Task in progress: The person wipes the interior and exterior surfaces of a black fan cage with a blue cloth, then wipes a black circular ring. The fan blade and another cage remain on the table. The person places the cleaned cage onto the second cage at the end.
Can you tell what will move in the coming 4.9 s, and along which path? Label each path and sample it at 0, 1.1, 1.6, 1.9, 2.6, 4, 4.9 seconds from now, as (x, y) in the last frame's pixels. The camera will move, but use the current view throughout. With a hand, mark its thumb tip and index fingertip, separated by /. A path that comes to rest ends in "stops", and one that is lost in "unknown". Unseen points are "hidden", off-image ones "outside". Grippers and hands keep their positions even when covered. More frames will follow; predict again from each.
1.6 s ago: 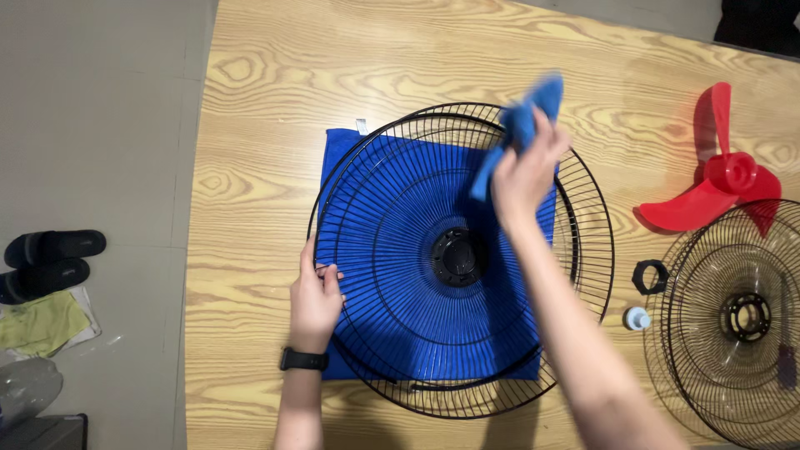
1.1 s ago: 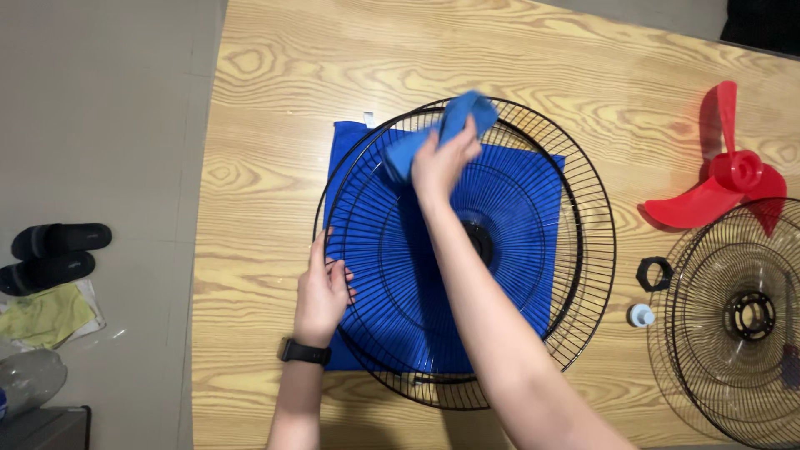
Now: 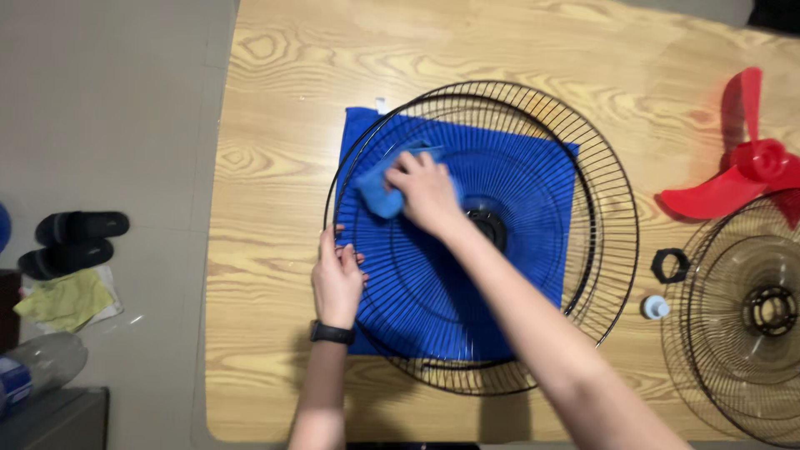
light blue wiping cloth: (400, 183) (397, 255) (433, 271) (390, 324) (491, 245) (488, 242) (470, 243)
left hand: (349, 245)/(341, 223) (308, 254)/(330, 222) (306, 262)/(335, 228) (317, 267)/(333, 237) (358, 269)/(342, 239) (351, 262)/(343, 238) (352, 259)/(341, 236)
right hand: (405, 191)/(394, 184) (399, 278)/(391, 235) (428, 293)/(415, 259) (401, 329)/(382, 307) (498, 259)/(484, 238) (498, 259)/(476, 232) (479, 261)/(457, 237)

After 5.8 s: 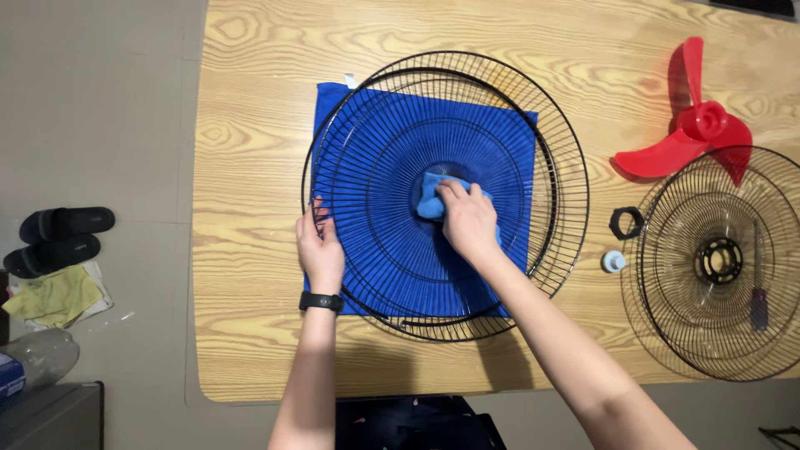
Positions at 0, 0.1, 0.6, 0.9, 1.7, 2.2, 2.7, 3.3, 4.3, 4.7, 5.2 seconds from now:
light blue wiping cloth: (448, 199) (447, 200) (445, 195) (446, 196) (464, 205) (464, 232) (483, 203) (469, 237) (462, 231) (464, 225) (435, 244)
right hand: (452, 208)/(439, 186) (455, 207)/(443, 187) (457, 207)/(452, 179) (456, 205)/(454, 180) (477, 215)/(468, 191) (477, 233)/(468, 213) (499, 212)/(476, 187) (476, 243)/(457, 214) (468, 234)/(455, 216) (473, 235)/(454, 213) (441, 257)/(440, 228)

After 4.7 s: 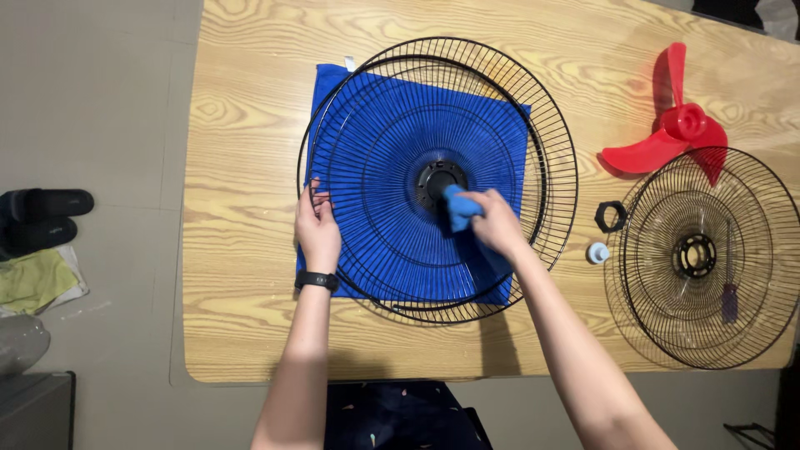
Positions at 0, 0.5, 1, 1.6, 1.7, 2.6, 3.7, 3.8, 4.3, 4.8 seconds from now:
light blue wiping cloth: (464, 210) (435, 228) (422, 188) (453, 185) (454, 185) (453, 186) (456, 191) (454, 196) (472, 191) (458, 224)
right hand: (472, 220)/(455, 198) (441, 241)/(440, 212) (421, 202)/(431, 169) (458, 181)/(448, 167) (458, 180)/(448, 169) (460, 190)/(453, 167) (450, 200)/(435, 176) (453, 208)/(430, 183) (485, 193)/(465, 173) (477, 235)/(463, 207)

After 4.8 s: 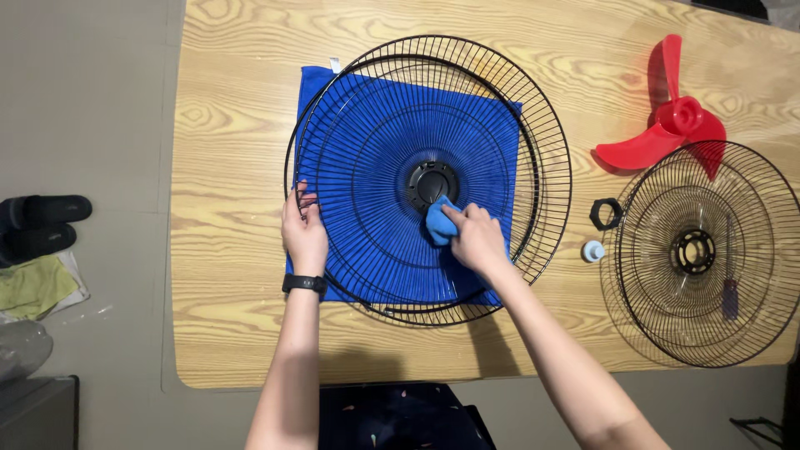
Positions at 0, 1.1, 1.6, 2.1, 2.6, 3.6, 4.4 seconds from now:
light blue wiping cloth: (445, 222) (463, 180) (447, 198) (435, 195) (442, 218) (488, 196) (479, 196)
right hand: (464, 233)/(450, 206) (473, 192)/(471, 162) (444, 201)/(421, 182) (439, 206)/(435, 172) (436, 217)/(448, 188) (454, 200)/(439, 175) (456, 208)/(431, 189)

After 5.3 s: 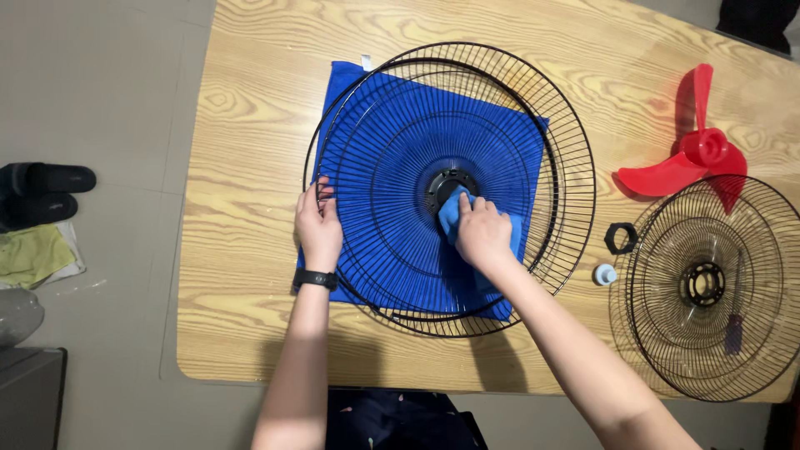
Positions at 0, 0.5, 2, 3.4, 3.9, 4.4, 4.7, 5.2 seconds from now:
black wire fan cage with solid center cap: (454, 193) (451, 192) (453, 194) (454, 193) (442, 190) outside (510, 172) (441, 201)
light blue wiping cloth: (475, 226) (454, 242) (505, 195) (473, 211) (543, 277) (621, 302) (643, 333) (573, 334)
left hand: (330, 201)/(324, 179) (327, 201)/(321, 180) (328, 197)/(323, 175) (328, 201)/(323, 180) (322, 182)/(336, 182) (343, 182)/(357, 125) (426, 233)/(442, 213) (349, 298)/(363, 278)
right hand: (468, 228)/(464, 193) (452, 234)/(463, 199) (482, 203)/(453, 184) (463, 218)/(446, 196) (555, 270)/(553, 251) (661, 291)/(642, 267) (710, 305)/(683, 287) (615, 299)/(577, 283)

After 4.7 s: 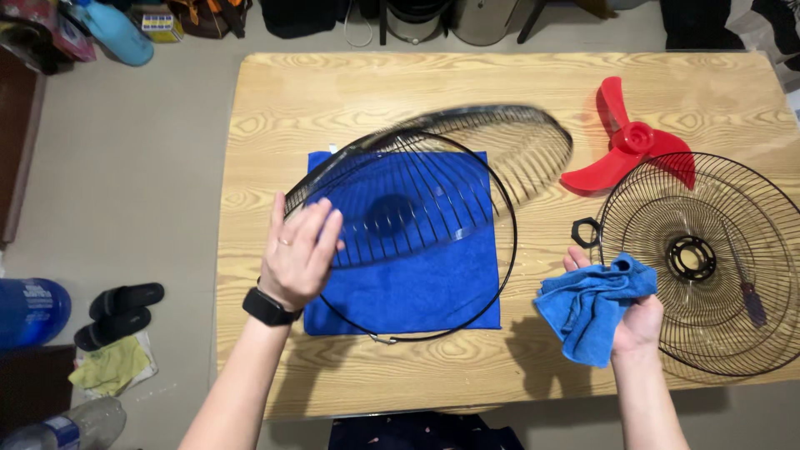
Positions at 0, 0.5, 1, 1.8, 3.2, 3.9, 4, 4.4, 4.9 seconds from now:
black wire fan cage with solid center cap: (419, 190) (405, 234) (409, 225) stops
light blue wiping cloth: (594, 304) (545, 325) (519, 298) (436, 217) (454, 201) (440, 205) (431, 209) (422, 312) (417, 266)
left hand: (341, 229)/(337, 209) (336, 318)/(341, 296) (346, 314)/(352, 283) (378, 294)/(353, 253) (383, 305)/(360, 256) (385, 306)/(362, 255) (386, 305)/(362, 254) (357, 276)/(347, 247) (358, 232)/(348, 206)
right hand: (642, 265)/(606, 253) (570, 283)/(537, 278) (538, 273)/(522, 264) (397, 234)/(397, 202) (421, 209)/(421, 182) (407, 206)/(429, 174) (392, 210)/(418, 177) (399, 328)/(384, 306) (378, 291)/(383, 249)

